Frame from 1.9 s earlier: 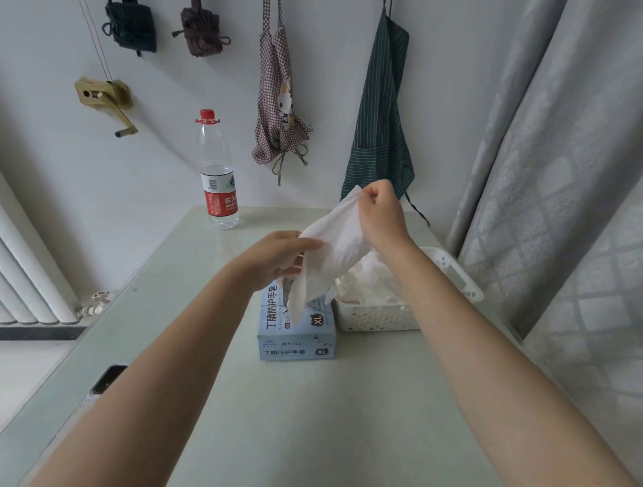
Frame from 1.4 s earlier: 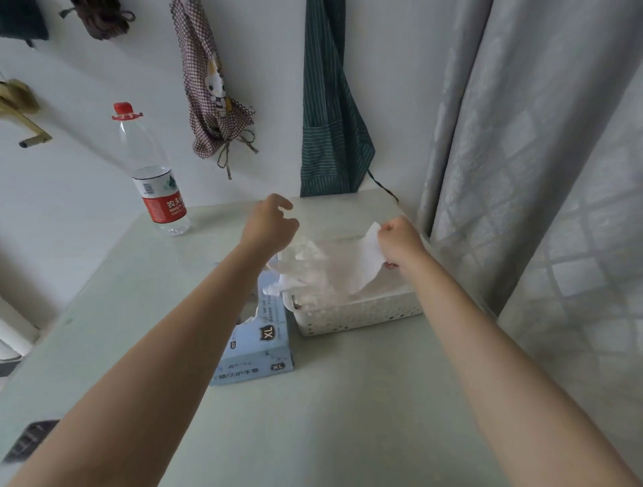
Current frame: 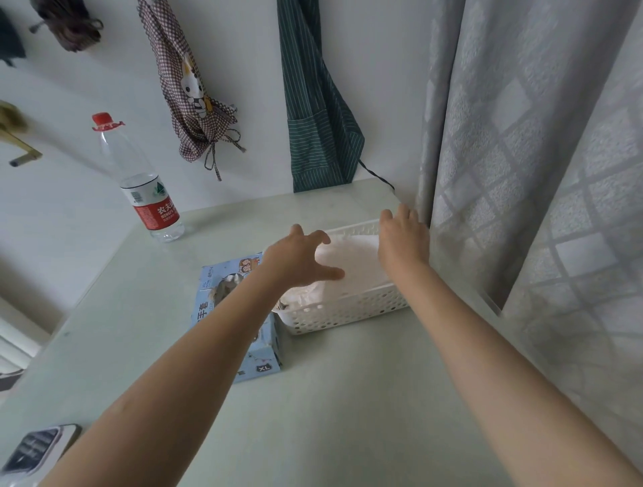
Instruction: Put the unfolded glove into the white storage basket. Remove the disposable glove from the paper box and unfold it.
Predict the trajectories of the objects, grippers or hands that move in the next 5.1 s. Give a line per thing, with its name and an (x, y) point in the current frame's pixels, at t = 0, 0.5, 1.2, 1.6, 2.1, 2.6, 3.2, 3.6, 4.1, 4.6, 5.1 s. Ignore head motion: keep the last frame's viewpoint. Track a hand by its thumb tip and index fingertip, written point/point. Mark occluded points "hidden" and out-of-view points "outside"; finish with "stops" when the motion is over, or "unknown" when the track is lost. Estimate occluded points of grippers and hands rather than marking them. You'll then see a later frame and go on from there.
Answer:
white disposable glove: (350, 265) (336, 270) (288, 289) stops
white disposable glove: hidden hidden hidden hidden (210, 274) (219, 302) (227, 303) (221, 292) (185, 249) (182, 250) (208, 275)
left hand: (343, 273)/(327, 239) (322, 294)/(324, 253) (206, 297)/(209, 284) (205, 299)/(204, 287) (206, 297)/(205, 284) (221, 286)/(216, 280) (250, 278)/(241, 267) (215, 254)/(220, 258) (160, 202)/(167, 203) (151, 219)/(146, 222) (183, 251)/(192, 235)
right hand: (395, 239)/(389, 223) (371, 239)/(381, 225) (227, 313)/(234, 320) (233, 311)/(233, 314) (238, 251)/(232, 260) (229, 272)/(234, 274) (261, 266)/(253, 273) (266, 267)/(257, 269) (201, 243)/(237, 216) (180, 302)/(197, 247) (228, 219)/(217, 221)

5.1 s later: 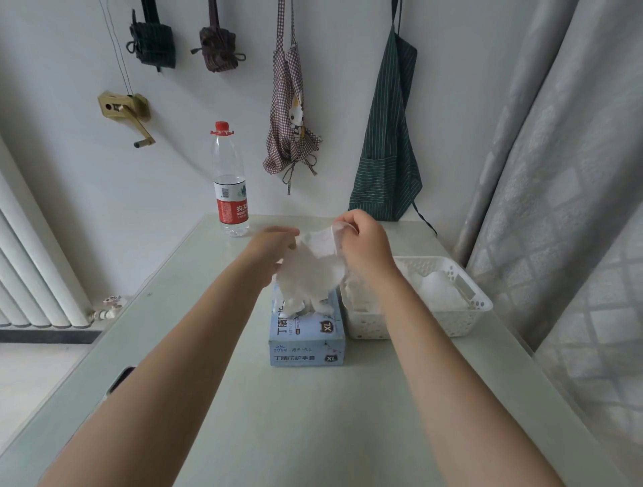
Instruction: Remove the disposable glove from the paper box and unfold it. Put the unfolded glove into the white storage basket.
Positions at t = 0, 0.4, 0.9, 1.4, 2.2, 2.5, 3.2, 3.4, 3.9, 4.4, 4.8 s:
white disposable glove: (311, 267) (333, 274) (334, 274) (354, 272) (377, 254) (382, 253) (405, 249) (417, 261) (425, 276) (438, 280) (412, 283)
left hand: (292, 244)/(302, 232) (327, 235)/(330, 236) (333, 224)/(335, 227) (345, 247)/(344, 243) (348, 229)/(347, 226) (362, 244)/(361, 250) (353, 223)/(357, 228) (369, 232)/(372, 231) (371, 272)/(381, 253) (407, 307)/(400, 278) (379, 274)/(390, 260)
right hand: (345, 226)/(335, 226) (345, 225)/(339, 222) (345, 204)/(345, 210) (349, 198)/(358, 206) (376, 199)/(368, 205) (379, 197)/(372, 202) (415, 225)/(415, 226) (440, 247)/(435, 247) (452, 259)/(449, 262) (461, 270)/(458, 260) (444, 270)/(444, 250)

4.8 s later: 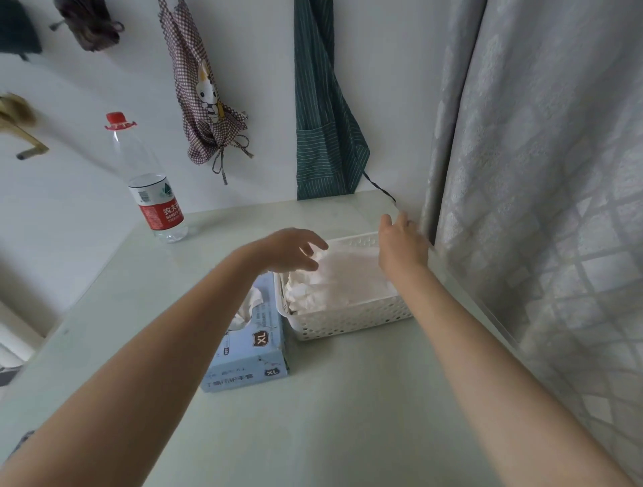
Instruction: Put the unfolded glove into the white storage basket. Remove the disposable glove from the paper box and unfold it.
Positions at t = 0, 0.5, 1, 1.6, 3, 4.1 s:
white disposable glove: (246, 308) (236, 307) (214, 281) (204, 269) (254, 257) (369, 268)
left hand: (316, 267)/(328, 247) (234, 289)/(234, 285) (206, 249)/(211, 256) (178, 234)/(180, 241) (244, 246)/(248, 250) (354, 295)/(359, 255)
right hand: (391, 247)/(388, 224) (253, 283)/(250, 277) (234, 239)/(240, 246) (242, 273)/(256, 258) (280, 177)/(289, 182) (391, 230)/(392, 232)

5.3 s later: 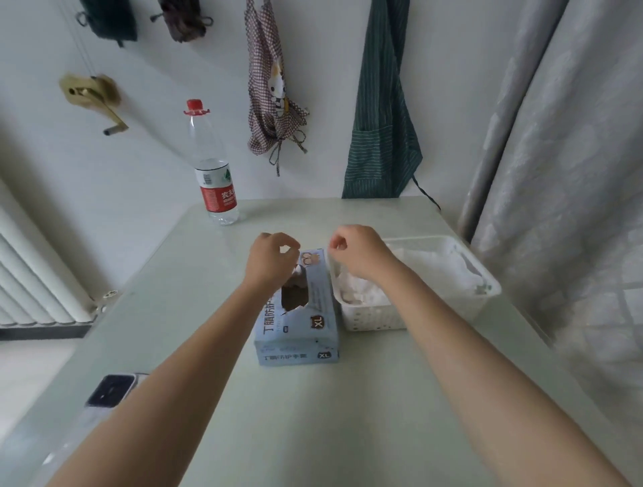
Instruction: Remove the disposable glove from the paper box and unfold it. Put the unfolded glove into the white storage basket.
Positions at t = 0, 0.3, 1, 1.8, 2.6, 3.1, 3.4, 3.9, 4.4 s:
white disposable glove: hidden hidden (267, 254) (286, 261) (299, 260) (321, 273) (318, 267) (366, 248) (427, 267)
left hand: (291, 250)/(300, 246) (275, 284)/(282, 273) (289, 261)/(281, 248) (289, 229)/(292, 225) (278, 232)/(289, 205) (303, 261)/(299, 260) (320, 262)/(325, 249) (334, 229)/(330, 236) (414, 275)/(405, 247)
right hand: (334, 246)/(333, 249) (298, 304)/(304, 309) (306, 202)/(304, 208) (319, 220)/(319, 249) (296, 235)/(296, 225) (334, 182)/(340, 189) (300, 185)/(307, 191) (411, 209)/(408, 221) (443, 235)/(448, 246)

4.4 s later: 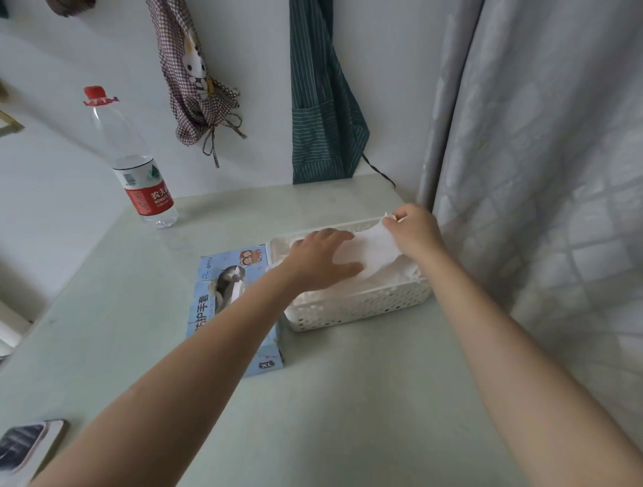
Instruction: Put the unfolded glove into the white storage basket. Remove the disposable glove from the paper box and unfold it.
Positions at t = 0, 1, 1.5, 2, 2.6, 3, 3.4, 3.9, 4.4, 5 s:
white disposable glove: (367, 256) (327, 273) (327, 273) (327, 273) (327, 273) (327, 273) (327, 273) (327, 273) (327, 273) hidden
white disposable glove: (235, 291) (232, 296) (220, 281) (202, 285) (162, 269) (160, 255) (164, 278) (176, 275) (243, 278) (342, 259)
left hand: (360, 263)/(351, 233) (213, 270)/(226, 270) (212, 261)/(215, 264) (185, 255)/(194, 257) (117, 245)/(126, 244) (141, 226)/(155, 219) (139, 244)/(143, 235) (181, 226)/(200, 190) (255, 264)/(264, 265) (320, 220)/(323, 208)
right hand: (389, 217)/(395, 227) (242, 284)/(237, 282) (218, 219)/(235, 241) (229, 226)/(229, 238) (222, 288)/(237, 304) (171, 266)/(208, 246) (206, 260)/(208, 263) (174, 180)/(178, 194) (241, 171)/(246, 183) (379, 218)/(386, 231)

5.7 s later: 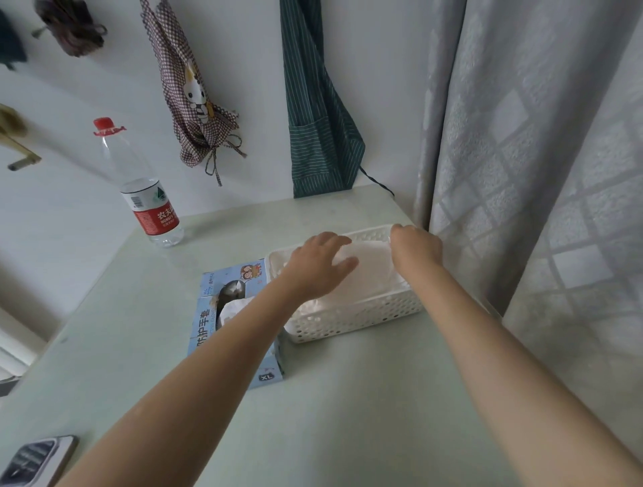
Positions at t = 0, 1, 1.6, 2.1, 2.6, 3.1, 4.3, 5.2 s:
white disposable glove: (360, 269) (332, 276) (332, 276) (332, 276) (332, 276) (332, 276) (332, 276) hidden
white disposable glove: (234, 310) (234, 315) (202, 280) (189, 259) (208, 277) (216, 280) (275, 255) (353, 273)
left hand: (355, 256)/(349, 238) (224, 308)/(233, 304) (176, 250)/(190, 255) (158, 241)/(175, 233) (161, 262)/(170, 269) (173, 250)/(195, 203) (225, 229)/(229, 234) (328, 255)/(322, 258)
right hand: (408, 241)/(402, 237) (229, 330)/(251, 304) (228, 226)/(242, 229) (178, 278)/(220, 254) (226, 245)/(222, 251) (183, 228)/(197, 224) (330, 204)/(335, 221) (400, 238)/(401, 237)

